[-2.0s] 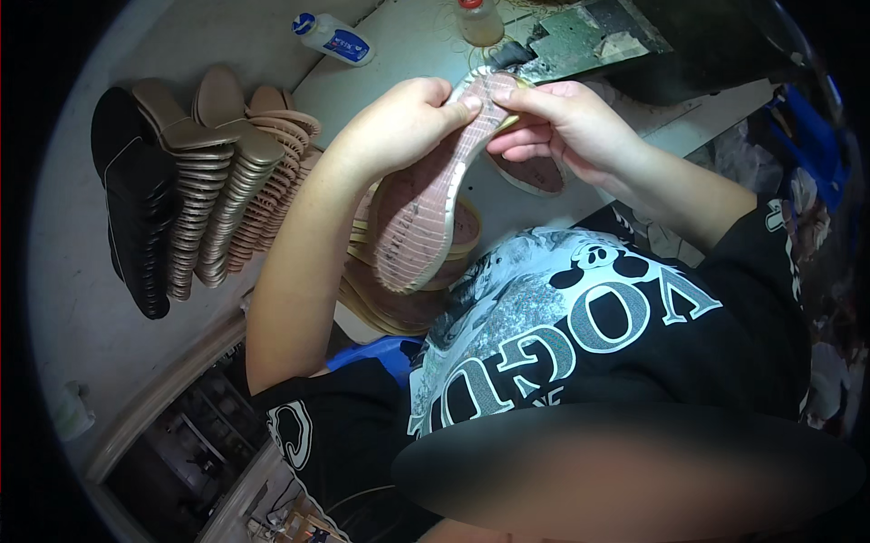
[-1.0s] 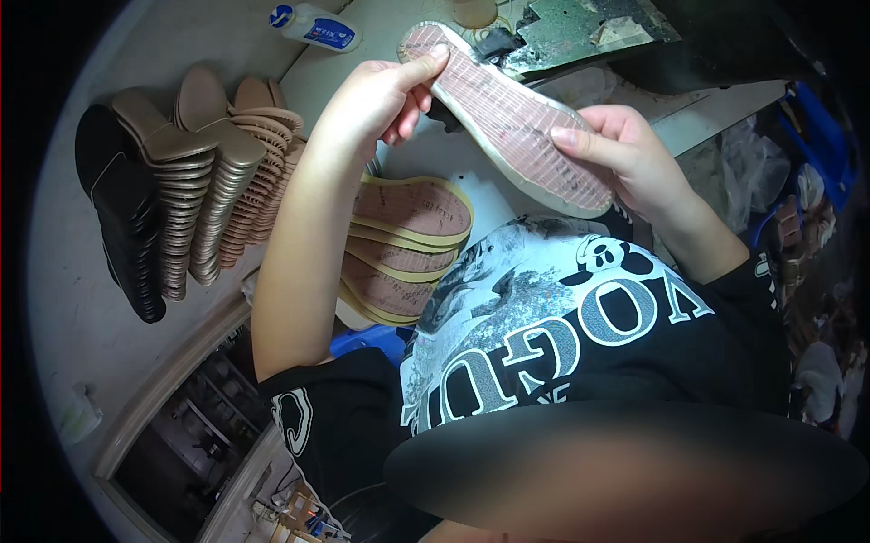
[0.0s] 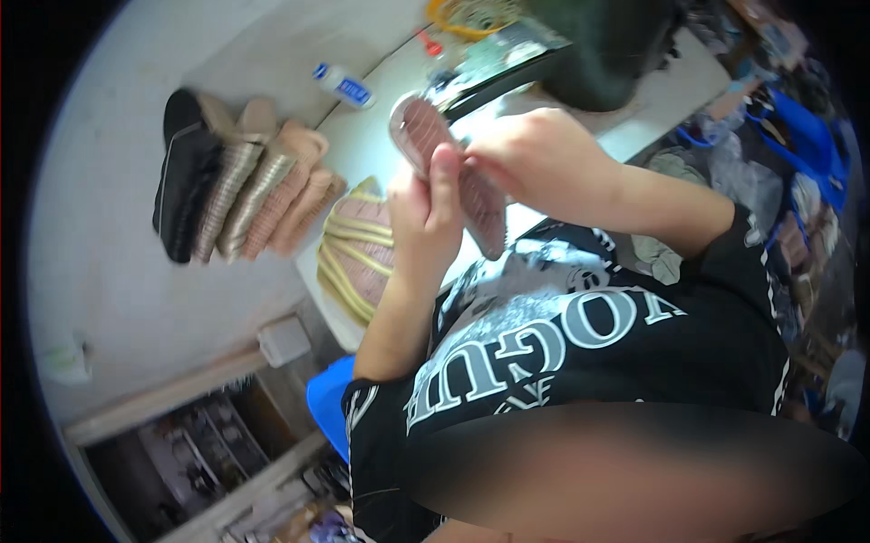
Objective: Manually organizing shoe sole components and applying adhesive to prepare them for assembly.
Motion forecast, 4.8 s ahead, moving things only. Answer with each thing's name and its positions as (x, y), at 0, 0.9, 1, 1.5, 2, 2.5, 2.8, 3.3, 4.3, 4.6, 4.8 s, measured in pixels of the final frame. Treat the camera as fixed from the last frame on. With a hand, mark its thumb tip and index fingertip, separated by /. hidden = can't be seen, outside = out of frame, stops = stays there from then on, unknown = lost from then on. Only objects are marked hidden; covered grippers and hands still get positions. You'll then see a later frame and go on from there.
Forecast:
pink insole with gold edging: (462, 176) (513, 193) (509, 193) (427, 156) (426, 155) (412, 124) (370, 176) (365, 218) (400, 159) (403, 158) (407, 171)
left hand: (445, 152)/(455, 145) (501, 151)/(486, 150) (507, 149)/(492, 148) (401, 125)/(370, 107) (385, 103)/(377, 118) (364, 81)/(367, 101) (325, 148)/(339, 134) (328, 161)/(370, 136) (408, 166)/(401, 124) (412, 169)/(410, 130) (404, 164)/(414, 131)
right hand: (494, 171)/(492, 163) (520, 171)/(521, 170) (520, 173)/(527, 170) (471, 165)/(472, 142) (463, 179)/(454, 183) (436, 138)/(432, 148) (422, 217)/(418, 186) (344, 176)/(362, 158) (412, 127)/(429, 130) (417, 130)/(425, 119) (423, 113)/(432, 119)

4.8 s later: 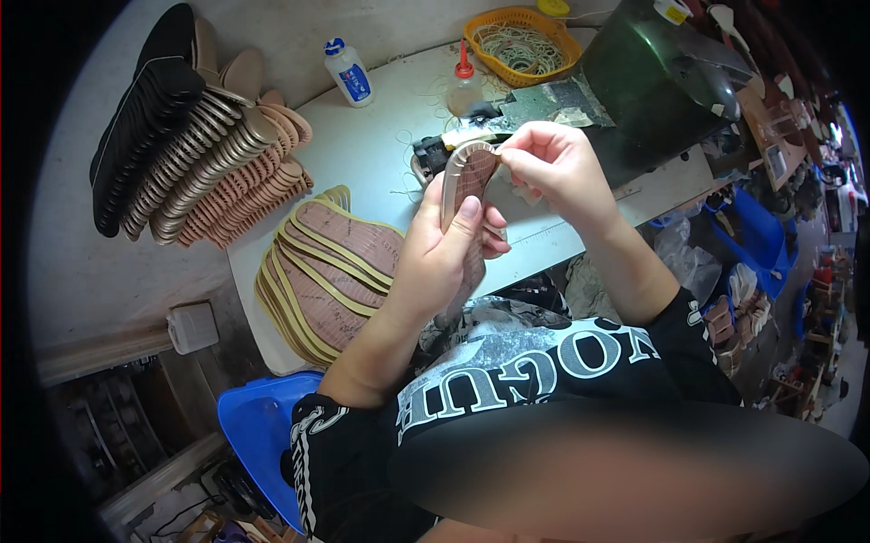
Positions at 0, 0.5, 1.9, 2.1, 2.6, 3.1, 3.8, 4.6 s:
pink insole with gold edging: (466, 204) (455, 232) (405, 257) (408, 277) (385, 329) (354, 258) (365, 260) (464, 270)
white glue bottle with blue cap: (348, 73) (348, 73) (348, 73) (348, 73) (348, 73) (348, 73) (348, 56) (487, 194)
left hand: (473, 198)/(478, 167) (431, 162)/(446, 163) (466, 196)/(478, 228) (468, 204)/(476, 242) (463, 259)/(442, 262) (316, 205)/(321, 200) (339, 217)/(326, 200) (442, 252)/(410, 199)
right hand: (502, 156)/(504, 164) (473, 255)/(451, 251) (492, 196)/(487, 191) (491, 225)/(495, 216) (476, 260)/(488, 242) (339, 99)/(376, 80) (330, 58)/(359, 34) (494, 211)/(481, 159)

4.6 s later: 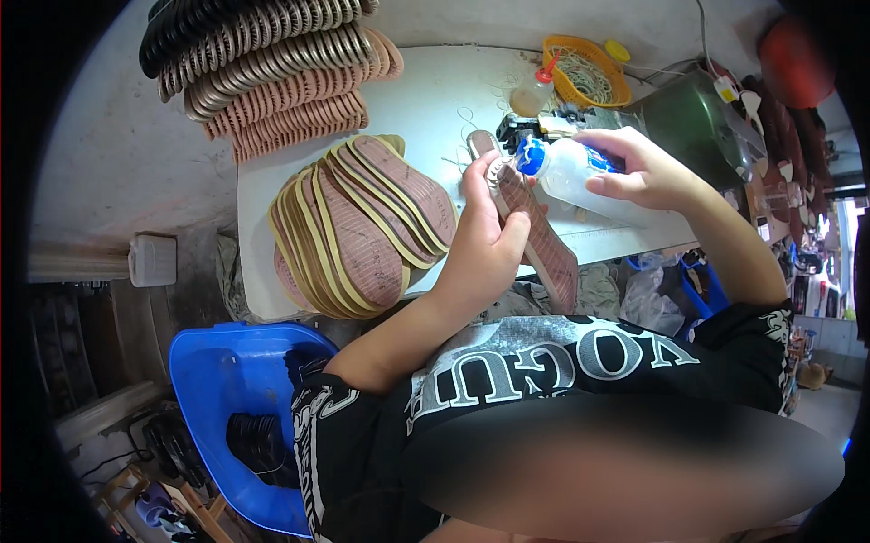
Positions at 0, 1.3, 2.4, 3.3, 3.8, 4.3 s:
pink insole with gold edging: (534, 233) (540, 235) (460, 195) (543, 233) (559, 226) (537, 219)
white glue bottle with blue cap: (576, 174) (582, 170) (462, 50) stops
left hand: (521, 212)/(499, 159) (523, 212)/(499, 158) (425, 174)/(395, 130) (530, 217)/(489, 149) (547, 222)/(514, 150) (500, 182)/(484, 143)
right hand: (589, 186)/(569, 147) (590, 187)/(579, 141) (459, 56)/(493, 55) (561, 216)/(534, 148) (573, 219)/(556, 150) (583, 252)/(551, 219)

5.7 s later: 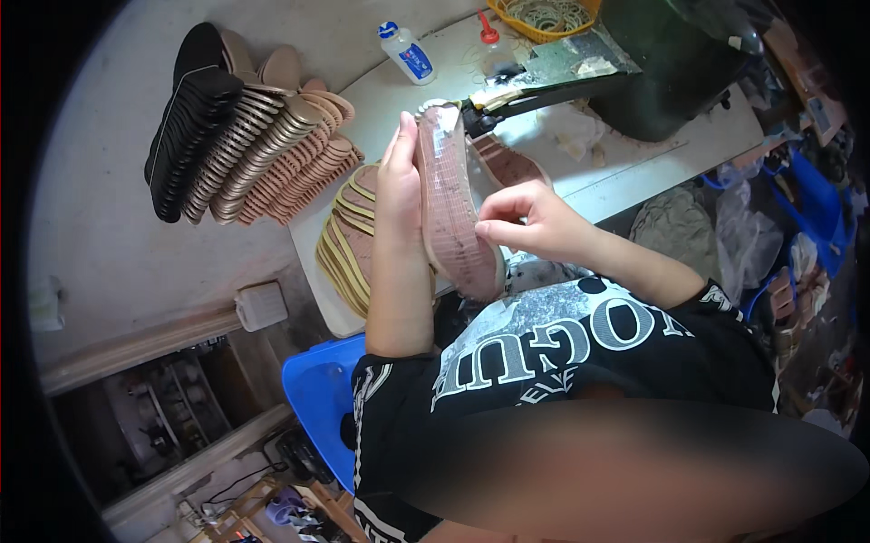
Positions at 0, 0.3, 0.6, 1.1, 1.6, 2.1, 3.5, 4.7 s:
pink insole with gold edging: (451, 204) (457, 211) (478, 224) (506, 233) (513, 223) (514, 228) (508, 223) (453, 215)
left hand: (406, 118)/(441, 119) (473, 174)/(466, 146) (477, 203)/(510, 176) (513, 235)/(526, 165) (534, 257)/(509, 165) (545, 268)/(511, 170) (535, 245)/(493, 157) (498, 236)/(450, 153)
right hand: (482, 232)/(482, 236) (475, 243)/(479, 246) (517, 187)/(503, 212) (532, 184)/(525, 214) (546, 206)/(537, 199) (556, 221)/(557, 218) (559, 191)/(546, 198) (495, 172)/(482, 179)

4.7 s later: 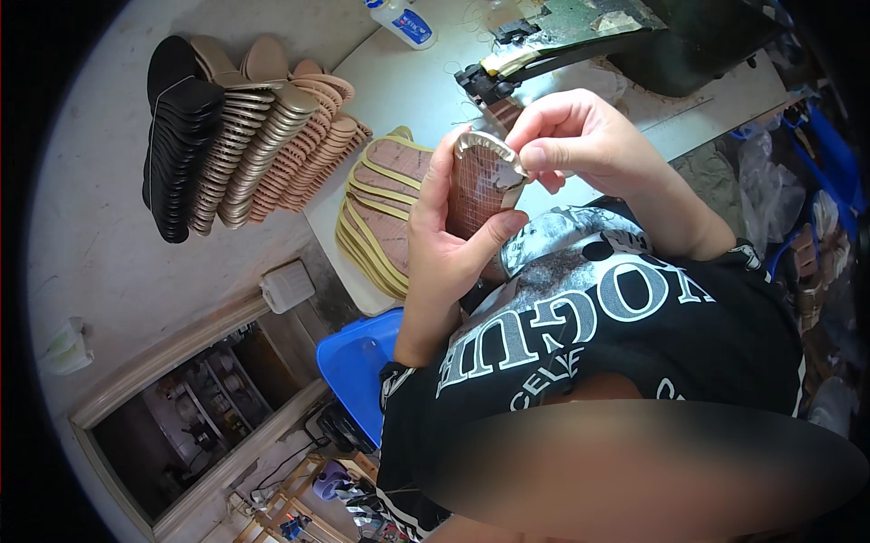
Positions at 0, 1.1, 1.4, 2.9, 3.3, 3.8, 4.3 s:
pink insole with gold edging: (480, 201) (479, 215) (485, 217) (492, 229) (495, 229) (494, 229) (486, 234)
left hand: (530, 220)/(467, 129) (517, 197)/(472, 112) (524, 201)/(489, 117) (528, 237)/(504, 146) (533, 246)/(510, 147) (529, 233)/(499, 149) (473, 188)/(493, 161)
right hand: (524, 155)/(508, 160) (498, 162)/(499, 138) (511, 172)/(522, 135) (518, 172)/(522, 186) (531, 166)/(525, 182) (531, 179)/(534, 189) (539, 187)/(523, 192)

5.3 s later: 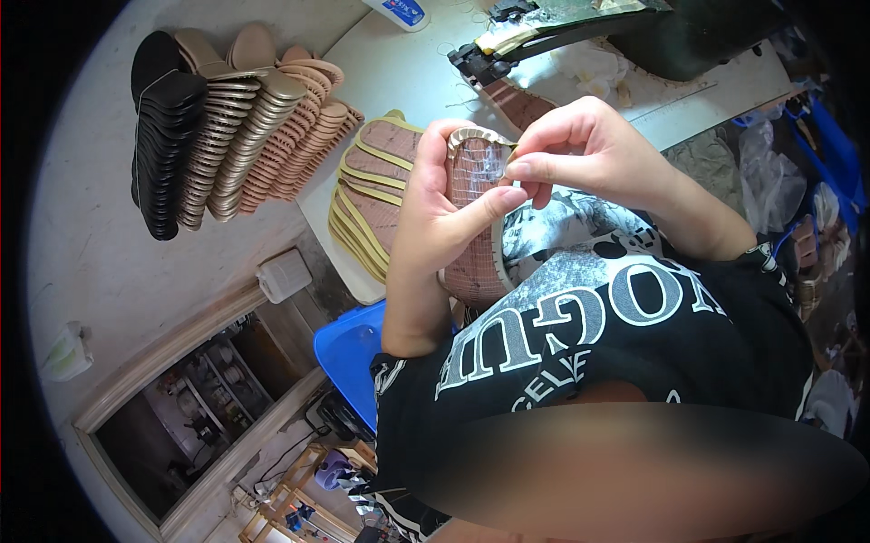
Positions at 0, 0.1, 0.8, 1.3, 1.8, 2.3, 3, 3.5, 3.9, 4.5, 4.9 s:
pink insole with gold edging: (476, 214) (479, 217) (484, 220) (486, 221) (480, 234) (484, 235) (481, 235) (481, 234) stops
left hand: (521, 195)/(484, 134) (524, 204)/(488, 136) (531, 215)/(492, 145) (532, 211)/(489, 154) (510, 180)/(501, 183) (510, 183)/(499, 186) (516, 192)/(497, 185) (509, 183)/(498, 181) (497, 169)/(490, 171) (496, 160)/(490, 162) (490, 160)/(484, 162)
right hand: (519, 174)/(515, 184) (527, 171)/(520, 184) (525, 159)/(519, 174) (522, 169)/(523, 181) (520, 180)/(536, 184) (534, 183)/(522, 189) (528, 187)/(532, 198) (531, 191)/(522, 197) (521, 189)/(518, 190) (515, 185)/(516, 183) (519, 198)/(504, 189)

